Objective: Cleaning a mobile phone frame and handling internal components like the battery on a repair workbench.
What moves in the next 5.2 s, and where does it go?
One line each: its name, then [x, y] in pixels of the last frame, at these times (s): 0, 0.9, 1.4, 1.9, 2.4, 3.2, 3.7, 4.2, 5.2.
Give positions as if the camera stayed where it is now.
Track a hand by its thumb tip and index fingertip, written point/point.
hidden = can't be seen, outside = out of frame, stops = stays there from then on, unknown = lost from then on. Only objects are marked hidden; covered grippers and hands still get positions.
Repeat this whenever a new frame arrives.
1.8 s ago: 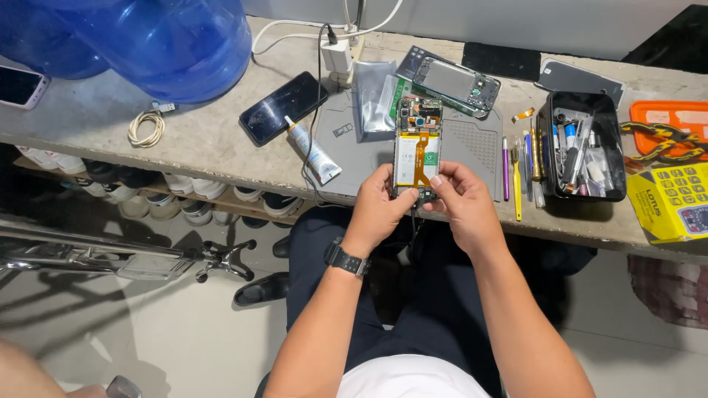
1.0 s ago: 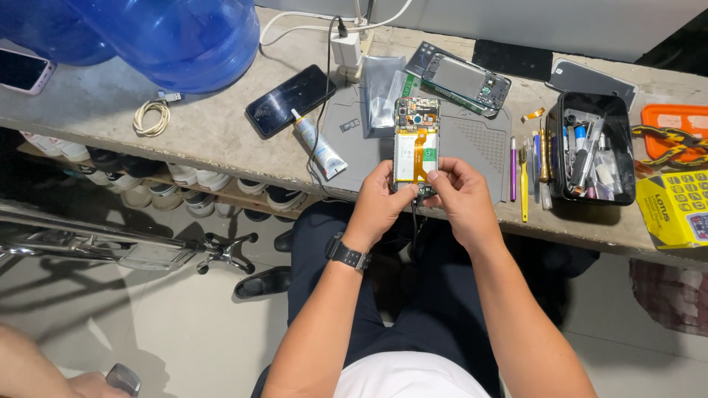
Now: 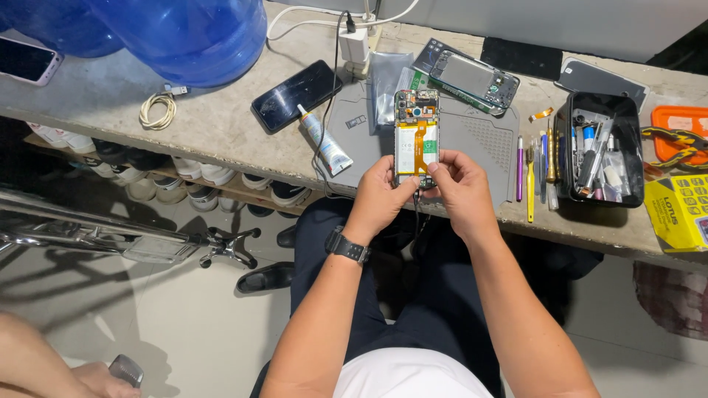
opened phone with exposed battery: [417, 139] [410, 139] [300, 130] [254, 139] [277, 134] [291, 148] [296, 162] [277, 133] [293, 114]
glue tube: [325, 144] [325, 144] [325, 144] [326, 145] [284, 82] [249, 79] [253, 75] stops
left hand: [418, 178]/[412, 165] [416, 178]/[408, 166] [319, 171]/[310, 159] [274, 175]/[266, 166] [288, 167]/[284, 157] [292, 166]/[291, 158] [298, 184]/[297, 173] [284, 167]/[282, 155] [297, 143]/[293, 132]
right hand: [427, 163]/[429, 155] [423, 163]/[425, 157] [351, 153]/[346, 143] [334, 168]/[339, 136] [282, 106]/[297, 63] [244, 102]/[250, 88] [246, 127]/[257, 123] [310, 103]/[300, 78] [313, 133]/[315, 117]

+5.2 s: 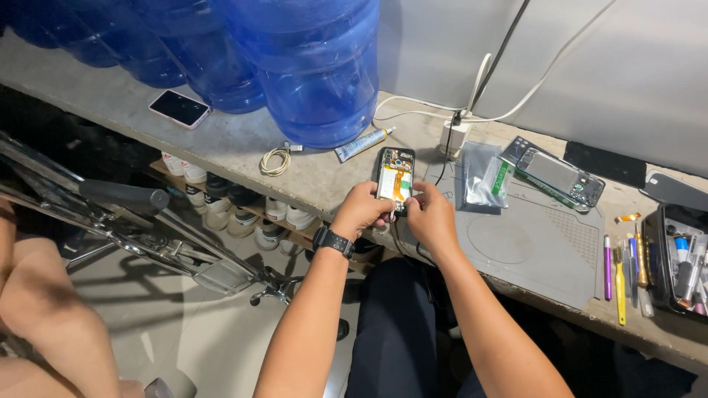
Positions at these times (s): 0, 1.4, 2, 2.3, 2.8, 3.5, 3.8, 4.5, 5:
left hand: [397, 207]/[391, 196] [397, 206]/[378, 183] [393, 206]/[376, 182] [393, 207]/[376, 181] [392, 207]/[371, 185] [464, 284]/[466, 248] [459, 276]/[468, 247] [440, 286]/[461, 246] [439, 283]/[456, 230]
right hand: [411, 200]/[413, 187] [405, 213]/[413, 194] [403, 216]/[411, 194] [417, 209]/[419, 192] [456, 219]/[454, 209] [479, 268]/[475, 246] [516, 264]/[526, 250] [563, 246]/[574, 211] [466, 265]/[482, 226]

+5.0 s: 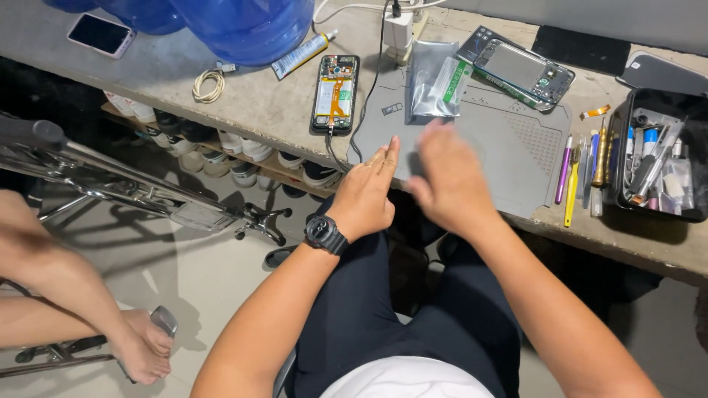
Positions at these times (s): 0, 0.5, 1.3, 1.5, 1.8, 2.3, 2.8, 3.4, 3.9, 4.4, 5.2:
clear film with green SERVICE label: [449, 81] [449, 81] [449, 81] [449, 81] [449, 81] [449, 81] [435, 75] [450, 116] [441, 191] [448, 201] [465, 147]
silver anti-static bag: [434, 82] [434, 82] [434, 82] [434, 82] [434, 82] [434, 82] [425, 80] [429, 99] stops
left hand: [381, 198]/[395, 139] [379, 196]/[395, 136] [372, 191]/[376, 123] [372, 190]/[378, 123] [375, 189]/[379, 129] [393, 192]/[389, 137] [393, 195]/[390, 141] [393, 190]/[388, 137] [421, 182]/[423, 180] [428, 192]/[429, 193] [440, 148]/[446, 150]
right hand: [406, 176]/[419, 131] [410, 181]/[422, 142] [418, 169]/[425, 144] [381, 241]/[389, 232] [457, 184]/[448, 178] [507, 125]/[504, 114] [448, 128]/[428, 91] [456, 138]/[442, 131] [459, 203]/[451, 198] [475, 206]/[474, 198] [496, 140]/[490, 146]

